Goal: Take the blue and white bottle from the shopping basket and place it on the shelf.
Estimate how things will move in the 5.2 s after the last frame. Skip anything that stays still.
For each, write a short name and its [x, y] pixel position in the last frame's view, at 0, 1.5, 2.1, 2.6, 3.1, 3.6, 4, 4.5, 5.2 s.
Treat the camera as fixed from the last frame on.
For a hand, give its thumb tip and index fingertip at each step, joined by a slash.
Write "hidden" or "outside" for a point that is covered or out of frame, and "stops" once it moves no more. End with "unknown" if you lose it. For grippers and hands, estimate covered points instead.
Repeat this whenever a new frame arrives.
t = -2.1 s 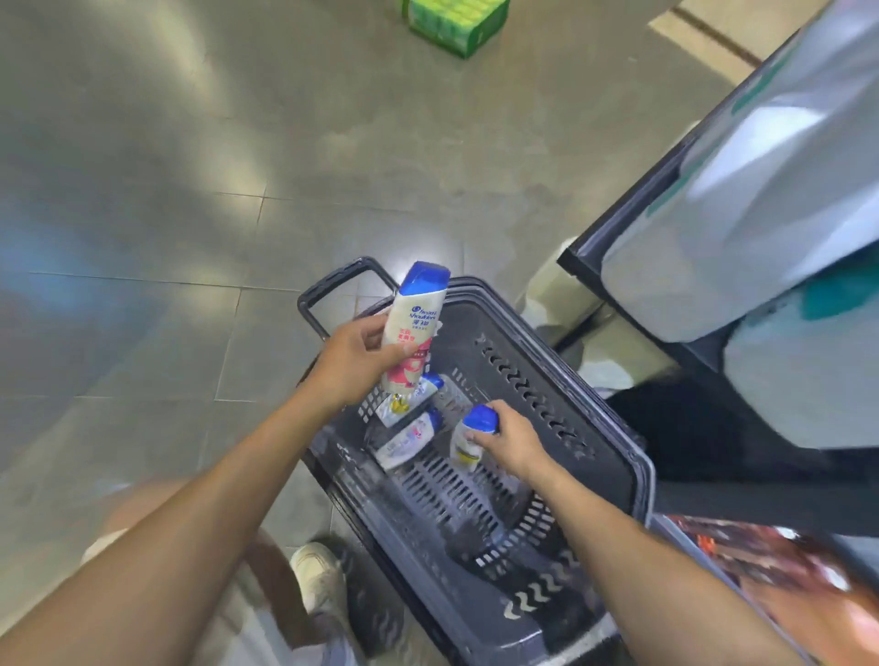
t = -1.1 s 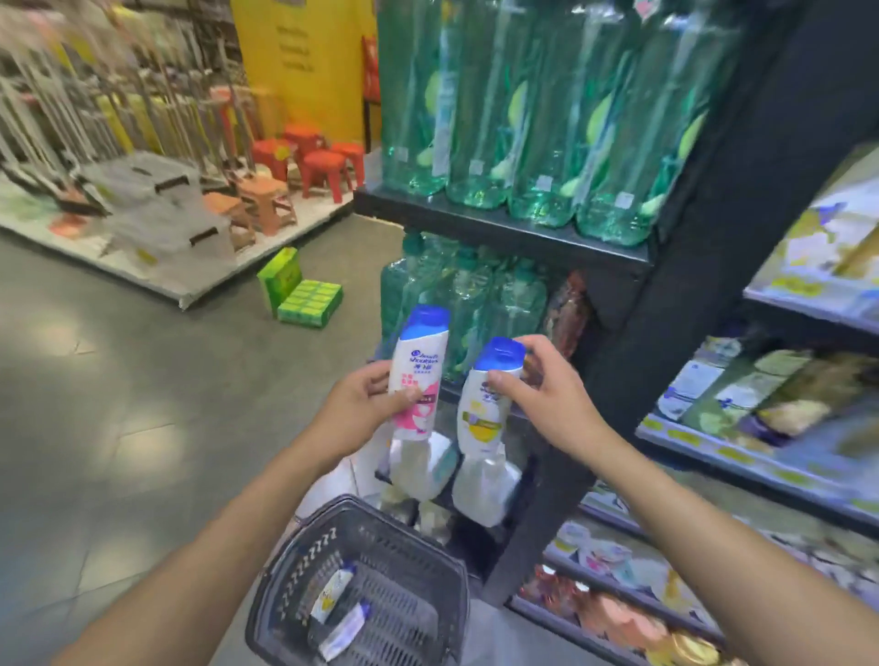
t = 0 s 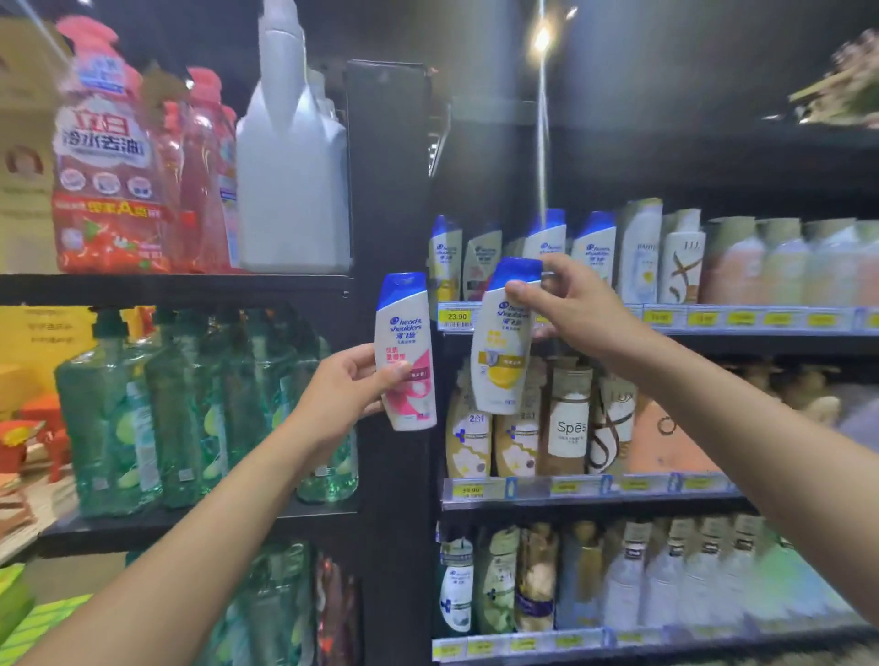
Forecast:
blue-capped white shampoo bottle with pink label: [405, 352] [402, 354] [459, 350] [480, 321] [499, 216] [486, 251] [487, 260] stops
blue-capped white shampoo bottle with yellow label: [504, 336] [449, 260] stops
left hand: [408, 365]/[415, 349] [404, 368]/[410, 350] [464, 365]/[466, 344] [482, 348]/[475, 304] [432, 349]/[424, 292] [425, 345]/[420, 290] [422, 345]/[420, 290] [423, 346]/[420, 291] [412, 377]/[406, 317]
right hand: [508, 276]/[515, 272] [447, 222]/[478, 203] [464, 307]/[460, 264] [497, 302]/[489, 251] [510, 195]/[509, 153] [488, 241]/[507, 214] [486, 246]/[495, 213] [493, 243]/[503, 225] [475, 381]/[472, 345]

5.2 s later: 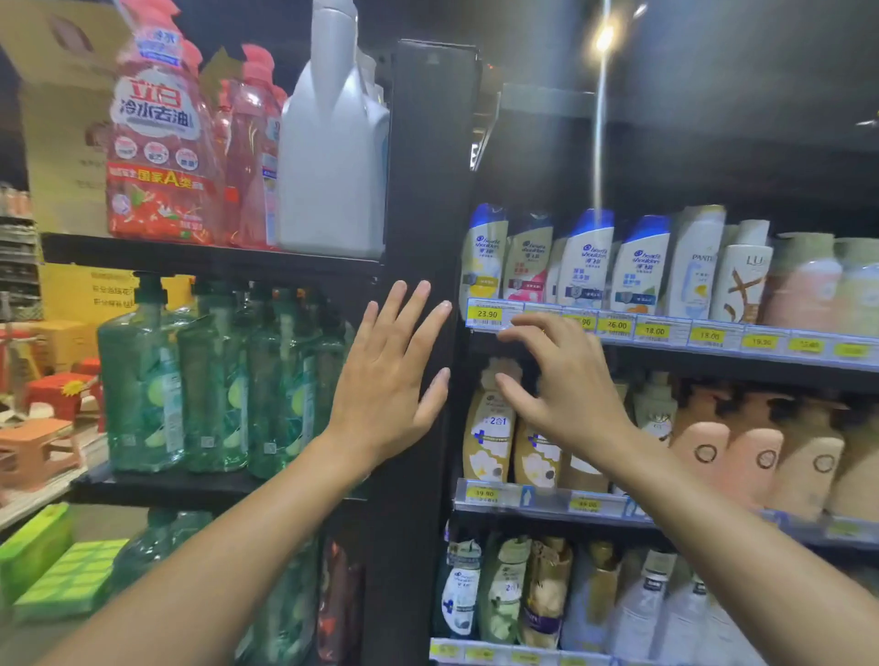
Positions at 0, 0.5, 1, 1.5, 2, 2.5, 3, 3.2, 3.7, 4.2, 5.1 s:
left hand: [433, 372]/[432, 309] [184, 640]/[186, 563] outside outside outside outside outside outside outside outside outside
right hand: [498, 383]/[499, 345] [264, 603]/[266, 523] outside outside outside outside outside outside outside outside outside

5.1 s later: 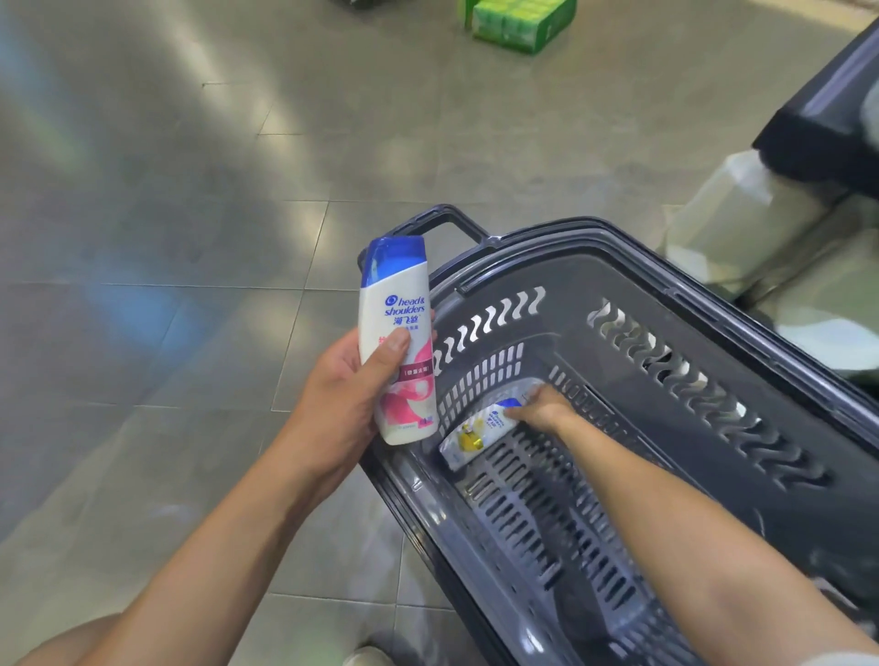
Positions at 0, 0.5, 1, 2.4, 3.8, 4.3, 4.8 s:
blue-capped white shampoo bottle with pink label: [398, 341] [388, 335] [385, 241] hidden hidden hidden hidden
blue-capped white shampoo bottle with yellow label: [482, 430] [476, 442] [521, 395] hidden hidden hidden hidden
left hand: [409, 332]/[419, 329] [405, 327]/[417, 321] [419, 288]/[427, 280] unknown
right hand: [505, 412]/[526, 405] [480, 424]/[519, 403] [515, 389]/[534, 362] unknown

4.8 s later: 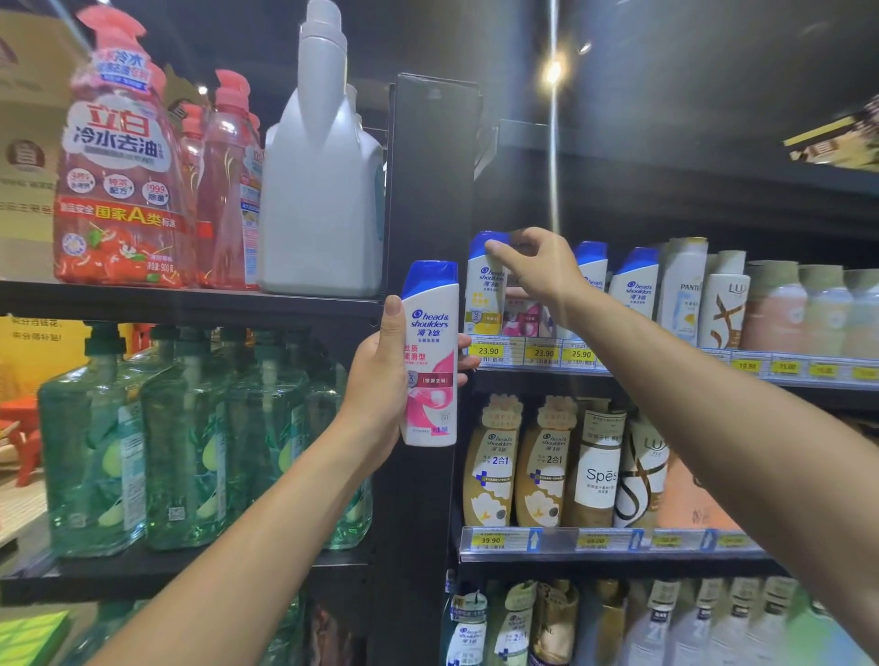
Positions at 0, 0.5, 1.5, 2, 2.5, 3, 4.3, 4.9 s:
blue-capped white shampoo bottle with pink label: [430, 353] [428, 356] [586, 257] [562, 270] [546, 288] [547, 293] [542, 294] [551, 326]
blue-capped white shampoo bottle with yellow label: [485, 287] [489, 286] [489, 286] [489, 286] [489, 286] [489, 300] [487, 306] [482, 267]
left hand: [399, 300]/[441, 322] [400, 300]/[447, 327] [486, 250]/[484, 217] [486, 270]/[477, 226] [494, 304]/[496, 221] [495, 297]/[486, 233] [492, 301]/[493, 228] [592, 305]/[589, 213]
right hand: [490, 239]/[501, 240] [507, 220]/[518, 212] [571, 206]/[562, 179] [550, 228]/[548, 202] [535, 260]/[533, 234] [534, 322]/[541, 236] [528, 322]/[537, 233] [641, 295]/[643, 223]

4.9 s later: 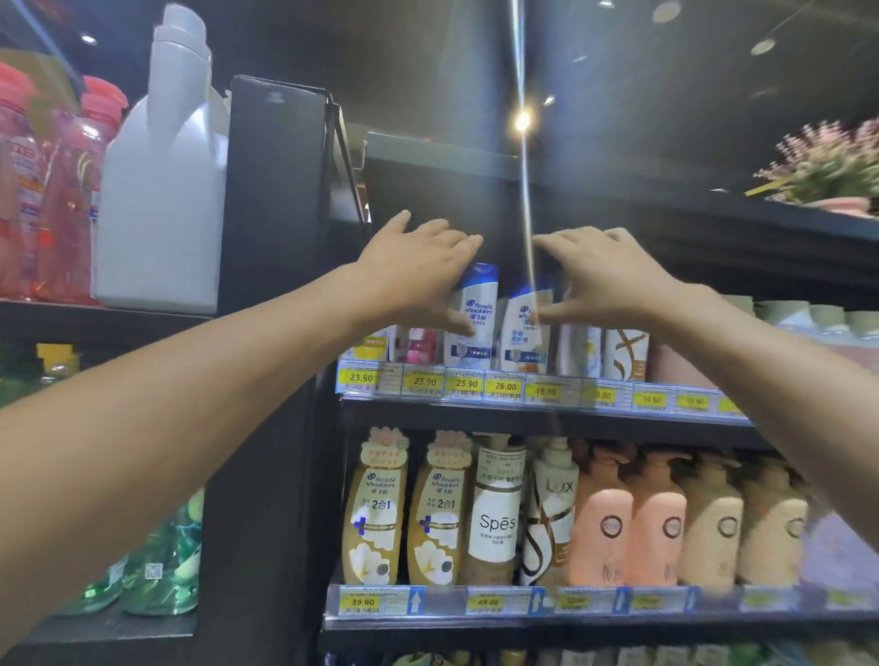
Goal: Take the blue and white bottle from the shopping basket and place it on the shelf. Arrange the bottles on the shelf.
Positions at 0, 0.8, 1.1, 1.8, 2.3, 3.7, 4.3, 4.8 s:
blue-capped white shampoo bottle with blue label: [472, 316] [488, 318] [485, 318] [482, 319] [480, 320] [468, 295] stops
white Pantene bottle: [580, 349] [580, 349] [580, 349] [580, 349] [580, 349] [580, 349] [588, 323] [587, 325]
small white Lux bottle: [626, 352] [626, 352] [626, 352] [626, 352] [626, 352] [626, 352] [642, 333] [637, 332]
left hand: [473, 329]/[473, 233] [472, 351]/[470, 267] [469, 354]/[468, 272] [472, 355]/[465, 274] [470, 356]/[463, 278] [572, 327]/[566, 230] [591, 352]/[585, 253] [589, 355]/[579, 268]
right hand: [526, 320]/[531, 245] [520, 354]/[524, 264] [515, 364]/[525, 263] [513, 366]/[524, 266] [511, 368]/[525, 268] [623, 308]/[630, 240] [636, 376]/[629, 283] [630, 374]/[632, 292]

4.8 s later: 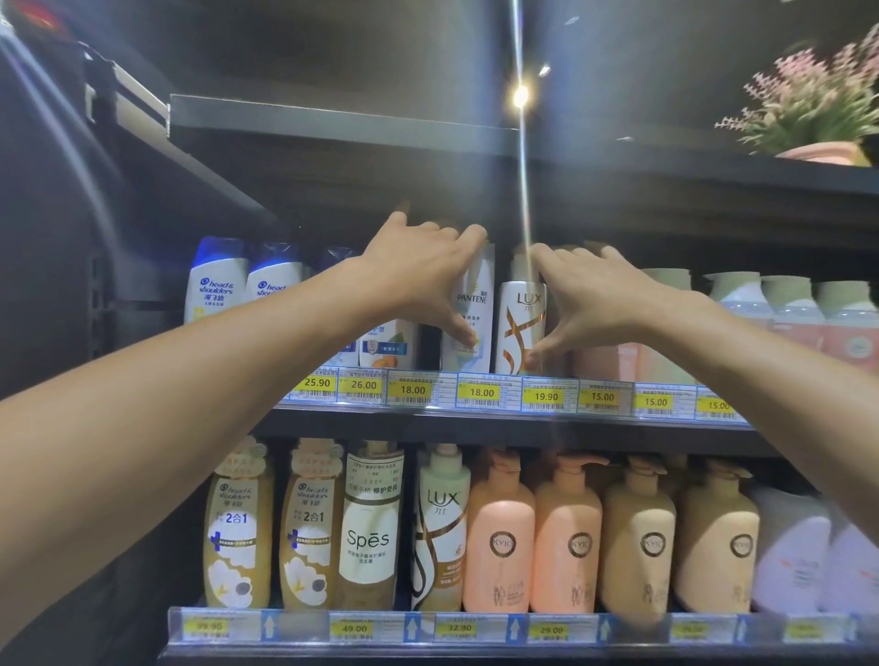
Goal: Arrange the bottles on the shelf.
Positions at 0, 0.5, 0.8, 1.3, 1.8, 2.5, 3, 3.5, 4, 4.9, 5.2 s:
gold 2-in-1 shampoo bottle: [239, 527] [239, 527] [239, 527] [239, 527] [239, 527] [239, 527] [242, 514] [238, 513] stops
left hand: [473, 345]/[469, 244] [476, 345]/[468, 249] [475, 344]/[470, 246] [481, 345]/[487, 228] [471, 307]/[479, 196] [230, 533]/[191, 472] [277, 551]/[221, 512] [259, 561]/[187, 492] [260, 563]/[187, 496] [254, 565]/[186, 496] [252, 564]/[185, 498]
right hand: [522, 367]/[530, 270] [516, 364]/[528, 271] [514, 365]/[528, 271] [513, 363]/[525, 270] [504, 319]/[521, 236] [365, 544]/[364, 504] [337, 558]/[403, 487] [354, 552]/[408, 488] [287, 567]/[349, 522] [282, 559]/[328, 552] [280, 563]/[320, 554]

